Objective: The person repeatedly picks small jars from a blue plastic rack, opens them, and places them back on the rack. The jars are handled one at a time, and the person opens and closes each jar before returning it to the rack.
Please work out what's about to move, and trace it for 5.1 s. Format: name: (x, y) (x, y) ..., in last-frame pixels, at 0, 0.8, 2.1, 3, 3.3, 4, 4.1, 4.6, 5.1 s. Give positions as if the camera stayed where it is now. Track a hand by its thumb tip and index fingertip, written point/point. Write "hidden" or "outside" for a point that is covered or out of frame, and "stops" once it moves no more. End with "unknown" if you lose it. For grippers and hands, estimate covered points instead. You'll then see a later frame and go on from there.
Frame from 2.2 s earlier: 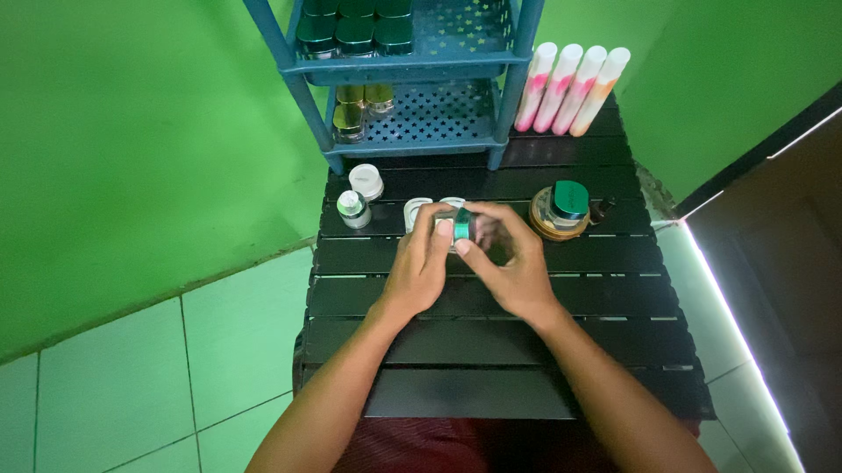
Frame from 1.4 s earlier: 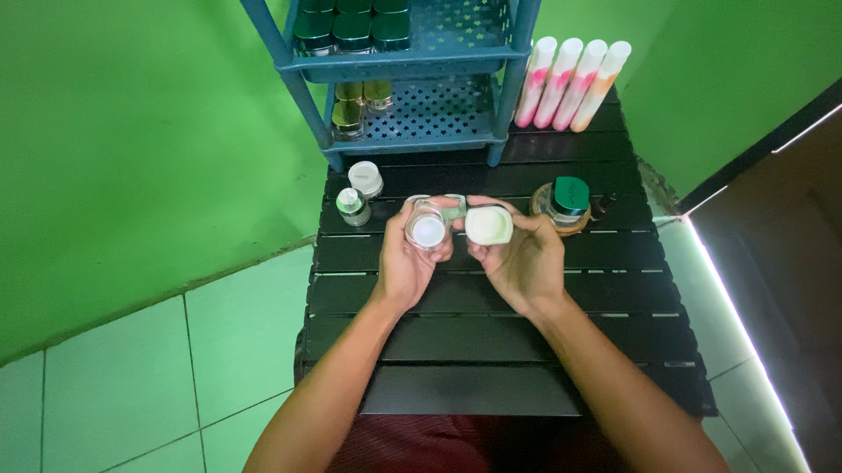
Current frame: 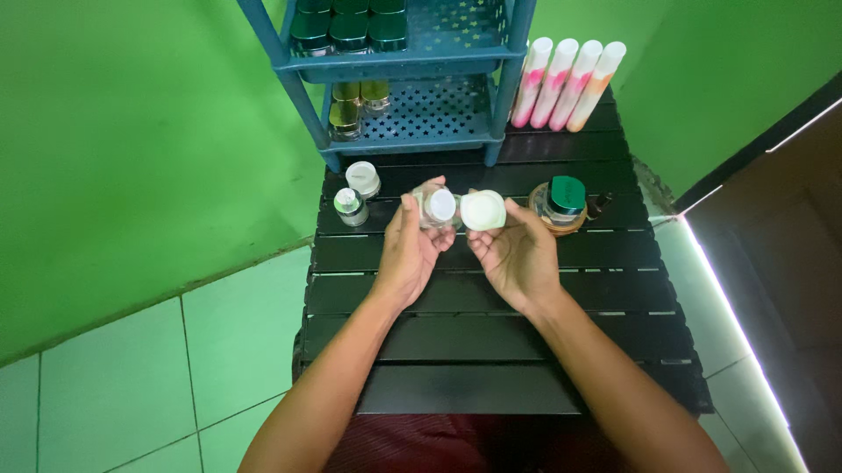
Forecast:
clear cosmetic jar (green-lidded): (437, 206) (433, 210) (434, 224) (443, 223) (454, 228) (440, 222) (442, 227) (447, 222) (424, 210)
green jar lid: (483, 210) (486, 213) (450, 225) (458, 223) (470, 229) (455, 220) (452, 221) (457, 218) (435, 200)
left hand: (404, 197)/(439, 184) (397, 194)/(448, 198) (429, 212)/(433, 212) (437, 216)/(441, 213) (456, 226)/(452, 212) (417, 210)/(451, 208) (419, 199)/(456, 219) (445, 217)/(450, 195) (392, 193)/(412, 182)
right hand: (512, 200)/(478, 195) (515, 198)/(475, 198) (453, 256)/(456, 202) (459, 245)/(464, 208) (478, 218)/(469, 231) (448, 255)/(458, 207) (444, 255)/(458, 200) (452, 250)/(461, 191) (437, 234)/(439, 174)

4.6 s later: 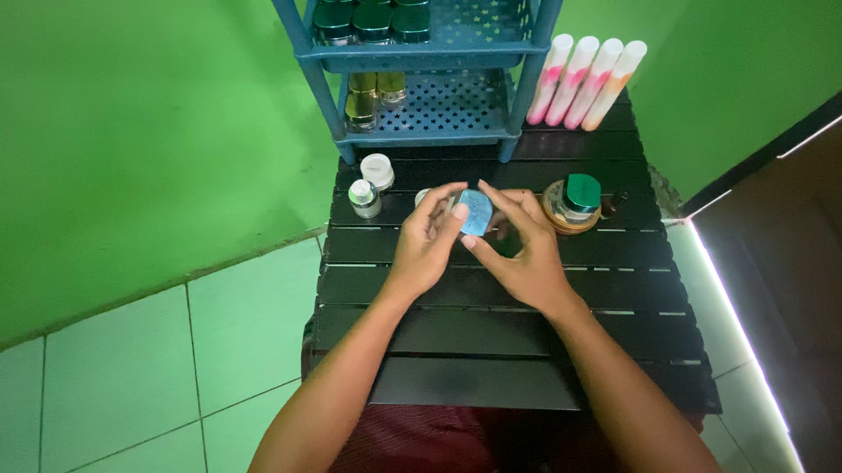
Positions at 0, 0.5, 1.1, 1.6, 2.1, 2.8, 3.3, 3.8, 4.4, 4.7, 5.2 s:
clear cosmetic jar (green-lidded): (463, 215) (440, 203) (431, 143) (466, 29) outside (456, 18) (447, 13) stops
green jar lid: (474, 212) (452, 193) (438, 131) (469, 14) outside outside outside stops
clear cosmetic jar (gold-lidded): (422, 198) (422, 198) (422, 198) (422, 198) (422, 198) (422, 198) (422, 198) (423, 198) (424, 197) (434, 200) (446, 214)
left hand: (462, 211)/(466, 188) (409, 184)/(429, 174) (399, 179)/(394, 155) (405, 135)/(390, 105) (424, 30)/outside (433, 43)/(410, 4) (411, 89)/(411, 36) (444, 216)/(444, 178) (439, 218)/(433, 174) (452, 211)/(426, 178) (425, 193)/(462, 195)
right hand: (467, 244)/(480, 185) (454, 227)/(459, 166) (436, 163)/(447, 111) (469, 36)/outside (467, 9)/outside (463, 24)/outside (453, 8)/outside (462, 194)/(452, 173) (455, 224)/(460, 186) (447, 236)/(461, 177) (441, 243)/(464, 183)

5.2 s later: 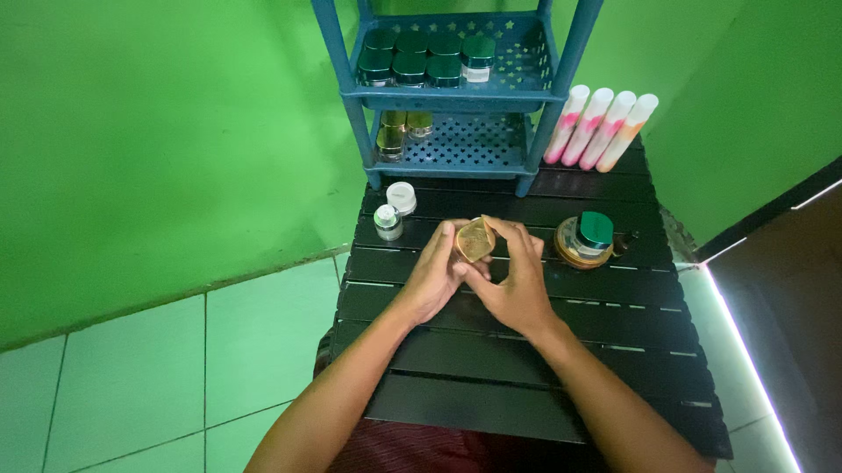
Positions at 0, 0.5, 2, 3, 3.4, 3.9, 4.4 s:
clear cosmetic jar (gold-lidded): (464, 246) (462, 251) (459, 242) (447, 236) (448, 237) (473, 233) (474, 232)
gold jar lid: (475, 239) (469, 246) (469, 243) (501, 246) (511, 242) (513, 240) (519, 255)
small white inner seal disc: hidden hidden hidden (448, 235) (450, 235) (479, 228) (484, 229)
left hand: (445, 224)/(480, 228) (443, 220)/(482, 221) (443, 227)/(467, 227) (425, 215)/(462, 231) (423, 214)/(466, 234) (465, 241)/(462, 217) (473, 252)/(475, 214)
right hand: (458, 272)/(484, 218) (453, 273)/(484, 226) (461, 269)/(477, 224) (520, 238)/(485, 231) (531, 218)/(495, 224) (523, 226)/(510, 217) (488, 249)/(487, 225)

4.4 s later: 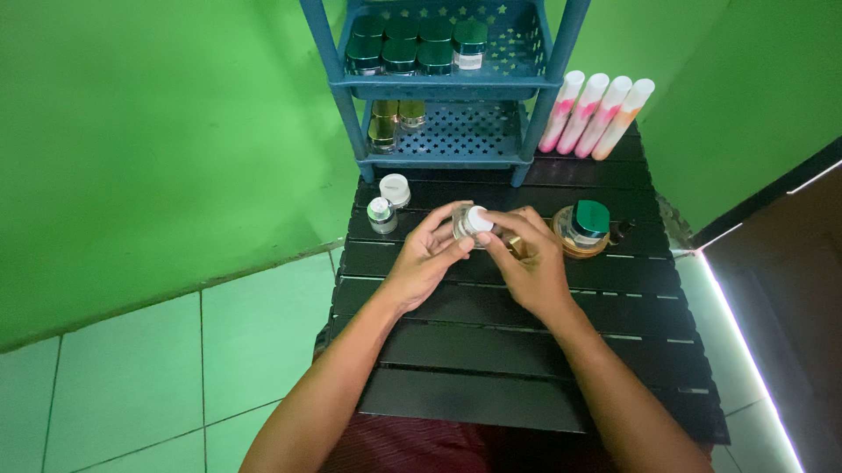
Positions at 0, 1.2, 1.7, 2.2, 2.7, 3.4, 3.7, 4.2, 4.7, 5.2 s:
small white inner seal disc: (479, 219) (480, 236) (479, 236) (482, 240) (511, 219) (512, 218) (509, 223) stops
left hand: (468, 243)/(470, 204) (466, 248)/(472, 210) (467, 248)/(471, 210) (471, 252)/(476, 212) (448, 232)/(465, 199) (438, 216)/(471, 208) (441, 220)/(461, 201) (449, 231)/(465, 200) (445, 225)/(469, 206) (456, 234)/(468, 205)
right hand: (483, 239)/(481, 215) (481, 251)/(483, 243) (480, 248)/(485, 242) (489, 255)/(489, 244) (520, 226)/(513, 224) (523, 219)/(517, 221) (523, 221)/(508, 225) (520, 222)/(505, 226) stops

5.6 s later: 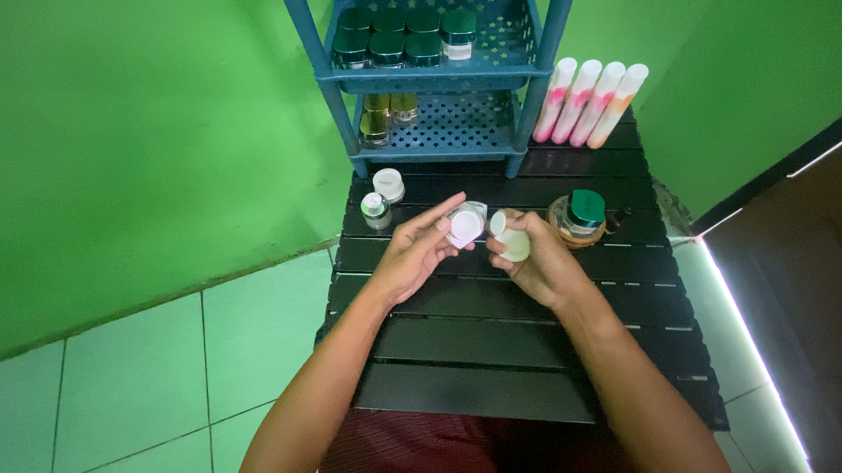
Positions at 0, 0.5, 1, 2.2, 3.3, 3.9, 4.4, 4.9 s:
clear cosmetic jar (gold-lidded): (463, 227) (463, 227) (465, 230) (446, 227) (449, 215) (457, 214) (461, 216) (464, 223)
gold jar lid: (513, 244) (508, 237) (496, 243) (502, 230) (497, 213) (480, 217) (478, 220) (476, 224)
small white inner seal disc: (497, 223) (486, 229) (474, 231) (445, 226) (452, 219) hidden hidden hidden
left hand: (447, 223)/(462, 196) (450, 225)/(464, 199) (460, 233)/(469, 203) (454, 222)/(461, 206) (434, 214)/(444, 181) (458, 231)/(453, 189) (458, 232)/(454, 192) (454, 225)/(460, 197)
right hand: (508, 218)/(496, 225) (486, 234)/(490, 229) (475, 245)/(482, 235) (516, 202)/(490, 206) (497, 215)/(491, 190) (470, 245)/(480, 193) (472, 247)/(478, 196) (472, 250)/(476, 202)

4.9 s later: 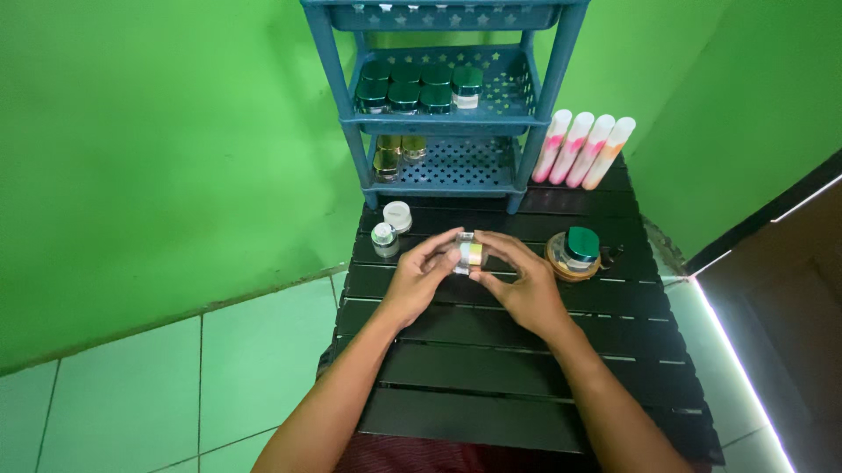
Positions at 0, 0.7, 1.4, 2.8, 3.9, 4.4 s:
clear cosmetic jar (gold-lidded): (464, 254) (464, 251) (465, 253) (455, 232) (420, 174) (421, 174)
gold jar lid: (476, 255) (477, 253) (479, 255) (461, 226) (419, 162) (420, 162)
left hand: (455, 256)/(461, 230) (456, 264)/(461, 231) (454, 260)/(461, 231) (422, 226)/(418, 233) (398, 215)/(389, 206) (401, 218)/(392, 209)
right hand: (473, 279)/(477, 234) (469, 283)/(478, 232) (466, 281)/(475, 232) (457, 252)/(467, 203) (423, 183)/(428, 167) (424, 183)/(433, 167)

